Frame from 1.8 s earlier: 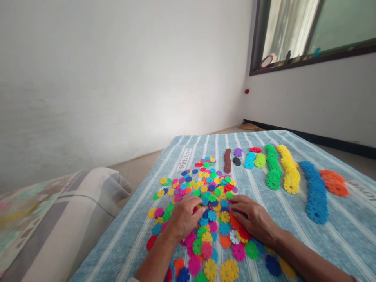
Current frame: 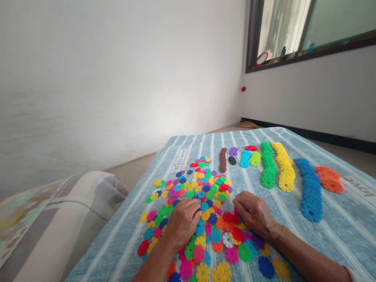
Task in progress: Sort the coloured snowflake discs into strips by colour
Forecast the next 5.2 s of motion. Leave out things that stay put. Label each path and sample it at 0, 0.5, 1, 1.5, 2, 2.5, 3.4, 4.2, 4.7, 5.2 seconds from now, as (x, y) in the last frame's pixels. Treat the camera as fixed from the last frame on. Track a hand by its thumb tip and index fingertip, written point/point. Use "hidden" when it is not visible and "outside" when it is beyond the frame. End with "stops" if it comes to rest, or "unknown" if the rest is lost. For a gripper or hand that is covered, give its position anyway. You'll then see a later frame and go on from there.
left hand: (199, 211)/(202, 213) (192, 205)/(192, 209) (198, 213)/(199, 212) (189, 205)/(191, 203) (216, 230)/(219, 213) (214, 222)/(214, 225) unknown
right hand: (235, 201)/(239, 213) (237, 199)/(242, 212) (237, 199)/(242, 211) (240, 196)/(240, 202) (239, 198)/(239, 204) (239, 203)/(237, 207) (237, 203)/(236, 209) stops

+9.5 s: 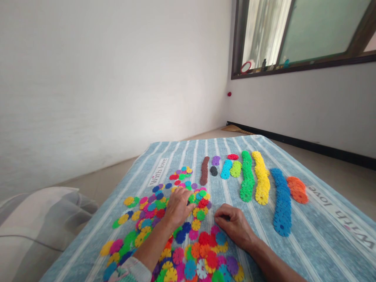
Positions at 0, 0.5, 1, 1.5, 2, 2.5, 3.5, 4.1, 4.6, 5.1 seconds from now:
green snowflake disc: hidden hidden hidden (191, 219) (206, 232) (208, 236) (210, 235) (212, 221) stops
left hand: (193, 205)/(193, 198) (193, 206)/(195, 198) (190, 208)/(192, 211) (190, 223)/(193, 221) (202, 236)/(208, 220) (208, 238)/(206, 228) (207, 238)/(207, 242) (201, 221)/(200, 220) (201, 194)/(202, 196) (201, 194)/(201, 195)
right hand: (218, 219)/(216, 224) (219, 220)/(216, 224) (218, 220)/(216, 226) (217, 221)/(217, 227) (209, 239)/(209, 241) (209, 242)/(211, 244) (210, 240)/(212, 237) (212, 222)/(215, 223) stops

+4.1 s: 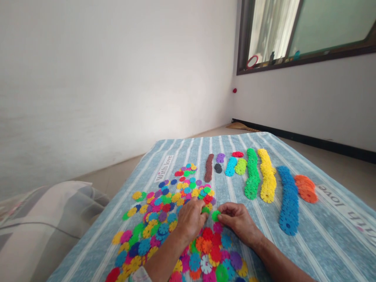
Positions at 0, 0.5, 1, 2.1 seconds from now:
green snowflake disc: (216, 216) (216, 216) (216, 217) (221, 201)
green snowflake disc: (203, 193) (206, 191) (208, 189) (220, 198)
left hand: (205, 215)/(204, 215) (205, 190)/(207, 192) (205, 190)/(205, 191) (222, 202)/(216, 198)
right hand: (216, 217)/(218, 218) (216, 217)/(218, 218) (216, 217)/(218, 219) (222, 202)/(222, 195)

